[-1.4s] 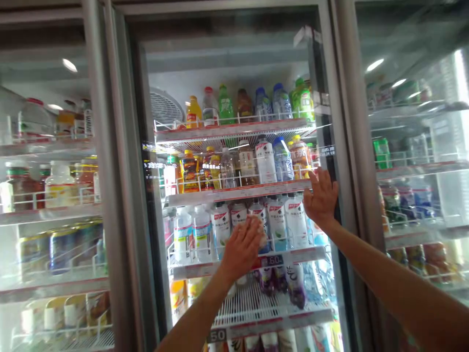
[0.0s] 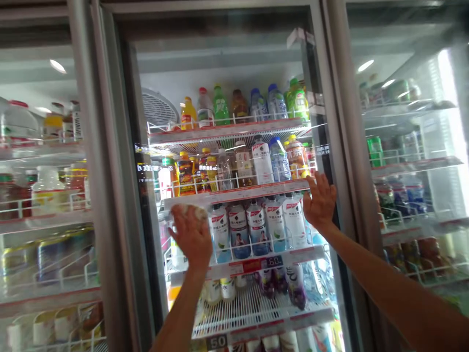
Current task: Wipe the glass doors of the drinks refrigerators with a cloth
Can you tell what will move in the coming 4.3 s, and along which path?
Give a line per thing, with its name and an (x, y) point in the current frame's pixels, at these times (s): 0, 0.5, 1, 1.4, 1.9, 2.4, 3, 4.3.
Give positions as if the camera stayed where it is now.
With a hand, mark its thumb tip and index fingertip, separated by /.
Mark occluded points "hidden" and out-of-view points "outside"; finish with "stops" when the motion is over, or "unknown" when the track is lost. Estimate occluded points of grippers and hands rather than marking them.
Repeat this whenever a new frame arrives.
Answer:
crumpled pale cleaning cloth: (194, 213) (252, 234) (244, 259) (242, 260) (211, 234) (219, 208) (278, 220) (180, 225)
left hand: (214, 224)/(203, 210) (243, 244)/(243, 227) (235, 266)/(239, 251) (231, 264)/(235, 249) (226, 245)/(222, 230) (235, 224)/(230, 208) (271, 224)/(276, 209) (207, 237)/(201, 221)
right hand: (306, 193)/(306, 177) (306, 194)/(307, 179) (307, 194)/(308, 179) (307, 196)/(309, 181) (308, 204)/(310, 189) (309, 213)/(311, 196) stops

